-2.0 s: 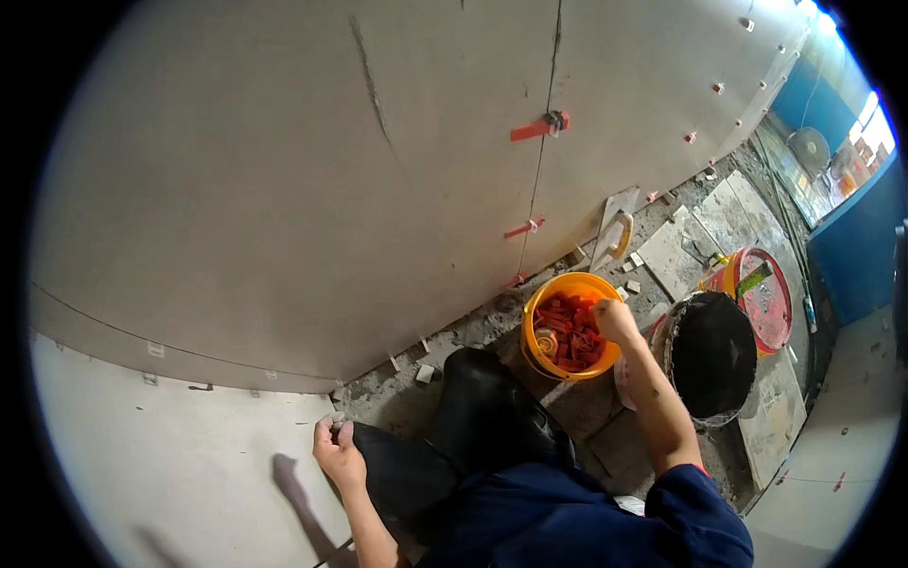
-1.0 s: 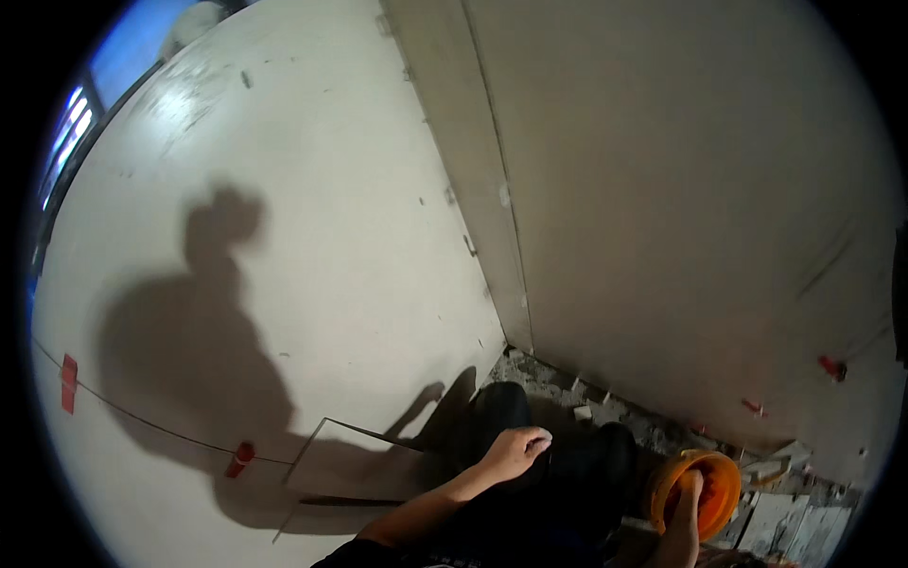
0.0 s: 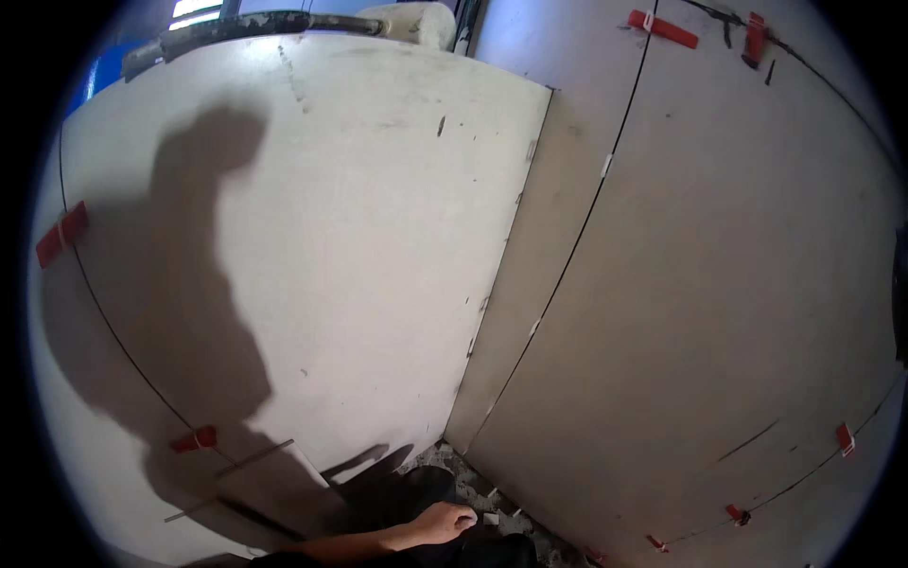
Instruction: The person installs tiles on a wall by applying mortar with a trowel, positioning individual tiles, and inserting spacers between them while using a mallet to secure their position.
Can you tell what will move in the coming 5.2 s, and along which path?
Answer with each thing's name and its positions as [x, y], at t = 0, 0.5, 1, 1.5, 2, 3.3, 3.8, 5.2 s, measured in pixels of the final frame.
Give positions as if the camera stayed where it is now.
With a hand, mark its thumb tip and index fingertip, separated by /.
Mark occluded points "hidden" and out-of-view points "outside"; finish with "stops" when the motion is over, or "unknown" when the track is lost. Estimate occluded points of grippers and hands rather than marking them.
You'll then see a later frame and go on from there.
red tile leveling wedge: hidden [566, 530] [575, 516] [548, 181] [595, 178] [622, 186] stops
red tile leveling wedge: hidden [598, 535] [615, 537] [787, 452] [792, 411] [566, 452] [527, 454] [537, 335]
red tile leveling wedge: hidden [604, 537] [617, 541] [792, 452] [796, 413] [583, 454] [571, 451] [793, 434]
left hand: [472, 522]/[473, 519] [559, 521]/[580, 502] [556, 508]/[572, 504] [513, 195]/[521, 171] [552, 172]/[577, 160] [564, 454]/[584, 431] [520, 450]/[527, 441] [538, 339]/[512, 332]
right hand: [604, 543]/[616, 535] [576, 537]/[576, 536] [597, 540]/[591, 538] [783, 433]/[774, 444] [786, 395]/[785, 405] [569, 471]/[563, 462] [554, 470]/[554, 486] [789, 402]/[791, 397]

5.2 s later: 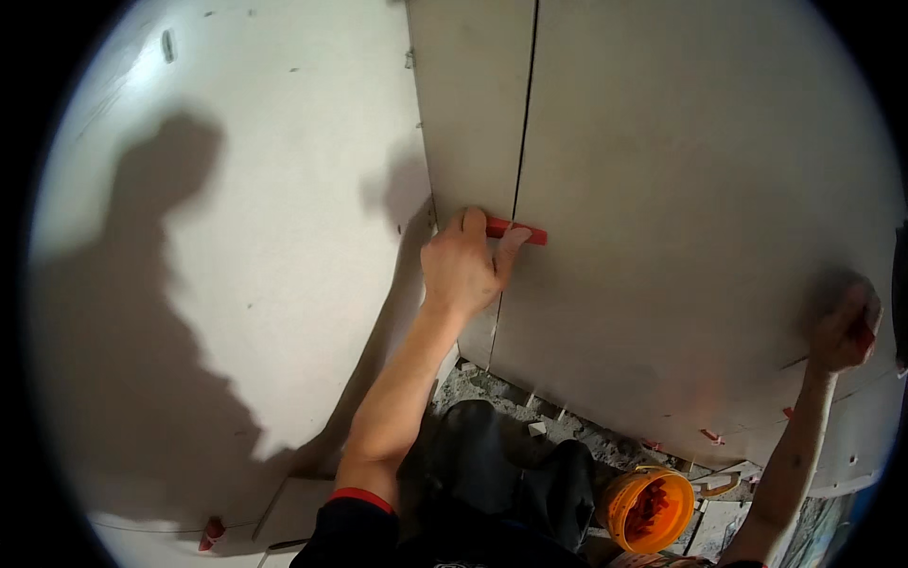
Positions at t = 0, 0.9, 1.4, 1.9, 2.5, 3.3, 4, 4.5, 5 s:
red tile leveling wedge: [861, 335] [501, 397] [509, 386] [480, 320] [492, 325] [500, 331] stops
red tile leveling wedge: hidden hidden hidden hidden hidden hidden hidden [658, 497] [562, 460]
left hand: [522, 232]/[485, 231] [506, 404]/[506, 389] [509, 382]/[509, 380] [473, 315]/[466, 316] [481, 319]/[476, 319] [494, 336]/[477, 330] [470, 308]/[454, 313] [448, 409]/[436, 413] [554, 449]/[560, 446]
right hand: [857, 291]/[857, 282] [521, 417]/[539, 395] [562, 398]/[572, 392] [746, 298]/[788, 274] [744, 308]/[772, 279] [738, 320]/[757, 290] [655, 503]/[654, 502] [656, 493]/[652, 493] [579, 474]/[578, 465]

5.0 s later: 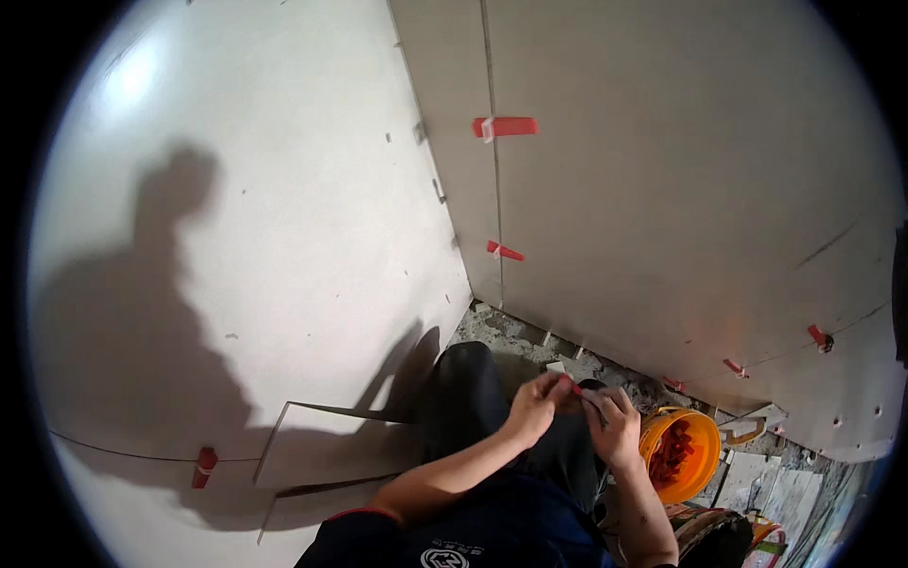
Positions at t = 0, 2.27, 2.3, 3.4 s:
red tile leveling wedge: [575, 388] [520, 295] [521, 296] [553, 315]
left hand: [567, 379]/[573, 378] [500, 312]/[488, 312] [500, 317]/[488, 317] [484, 380]/[480, 375]
right hand: [594, 405]/[593, 395] [735, 134]/[742, 90] [728, 135]/[735, 91] [654, 462]/[654, 464]

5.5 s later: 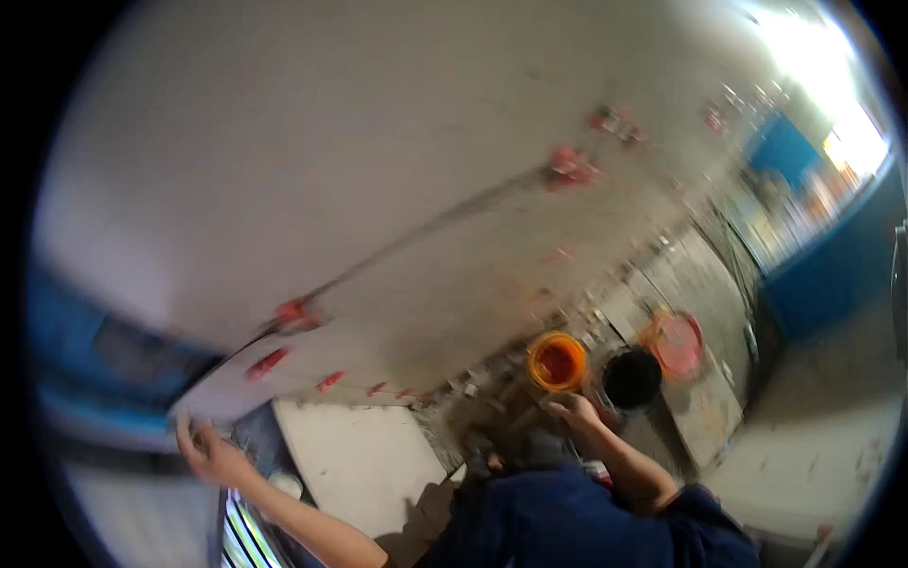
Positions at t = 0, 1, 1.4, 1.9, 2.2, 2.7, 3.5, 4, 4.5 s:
green-handled rectangular trowel: hidden hidden [639, 384] [630, 435] [641, 456] [643, 392] [641, 394] [589, 372] [284, 464]
white plastic tile leveling clip: hidden [460, 502] [491, 493] [490, 478] [482, 483] [484, 504] [496, 508] [478, 488] [453, 506]
left hand: [215, 425]/[201, 411] [461, 492]/[456, 493] [490, 482]/[485, 487] [493, 473]/[489, 480] [483, 477]/[480, 484] [480, 497]/[480, 504] [493, 502]/[494, 510] [476, 499]/[471, 503] [454, 510]/[454, 509]
right hand: [549, 408]/[553, 405] [659, 342]/[661, 342] [647, 403]/[647, 413] [619, 458]/[624, 462] [640, 471]/[646, 476] [645, 403]/[644, 401] [660, 390]/[657, 387] [624, 388]/[618, 376] [336, 458]/[334, 448]

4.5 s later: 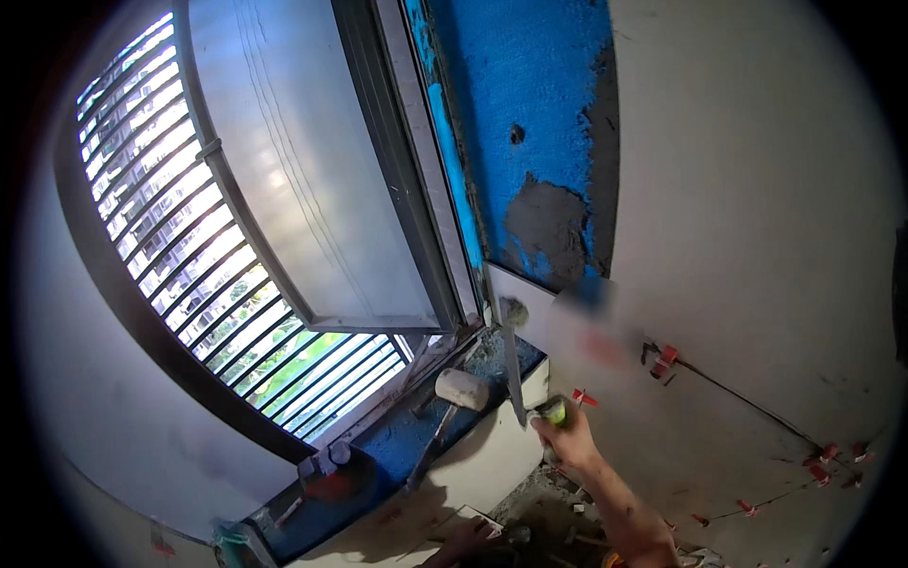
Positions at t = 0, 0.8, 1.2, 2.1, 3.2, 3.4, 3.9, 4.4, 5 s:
green-handled rectangular trowel: [522, 386] [528, 354] [568, 284] [558, 298] [556, 288] [557, 298] [635, 317] [588, 344] [583, 390]
white plastic tile leveling clip: [492, 527] [509, 515] [518, 509] [517, 515] [513, 513] [511, 514] stops
left hand: [490, 529]/[487, 528] [504, 510]/[502, 513] [518, 505]/[514, 508] [515, 512]/[511, 515] [512, 509]/[509, 513] [510, 511]/[505, 516] stops
right hand: [536, 423]/[540, 418] [557, 385]/[557, 385] [574, 341]/[589, 316] [575, 352]/[589, 329] [575, 343]/[590, 323] [571, 348]/[585, 328] [600, 397]/[608, 376] [571, 378]/[582, 375] [545, 441]/[557, 449]

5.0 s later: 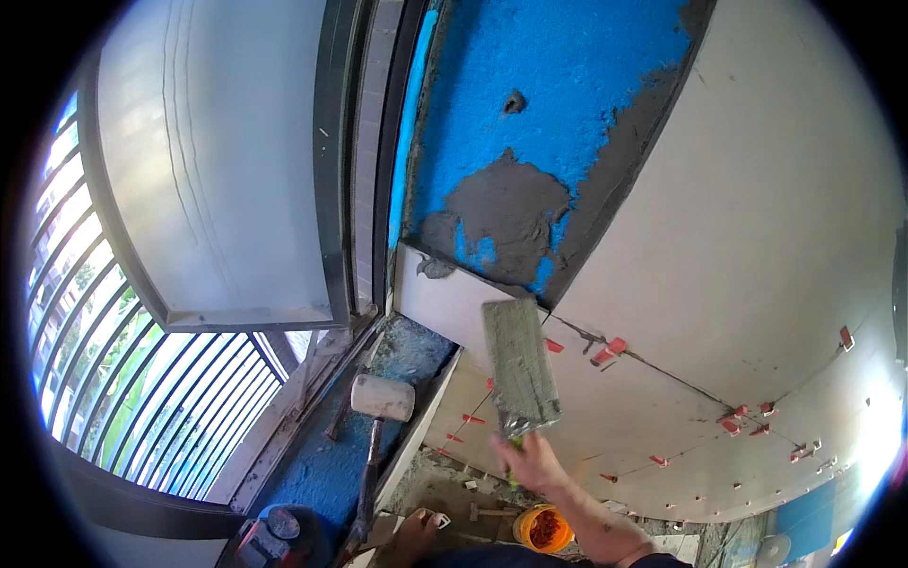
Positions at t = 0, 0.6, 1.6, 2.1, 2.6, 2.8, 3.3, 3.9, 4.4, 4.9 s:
green-handled rectangular trowel: [519, 383] [498, 390] [503, 353] [495, 388] [600, 354] [597, 354] [499, 358] [505, 364] [491, 345] [492, 354]
right hand: [494, 442]/[501, 447] [478, 447]/[483, 450] [467, 397]/[474, 391] [475, 435]/[473, 435] [580, 404]/[583, 410] [571, 408]/[576, 413] [483, 386]/[475, 398] [478, 395]/[470, 410] [465, 379]/[460, 390] [500, 411]/[498, 406]

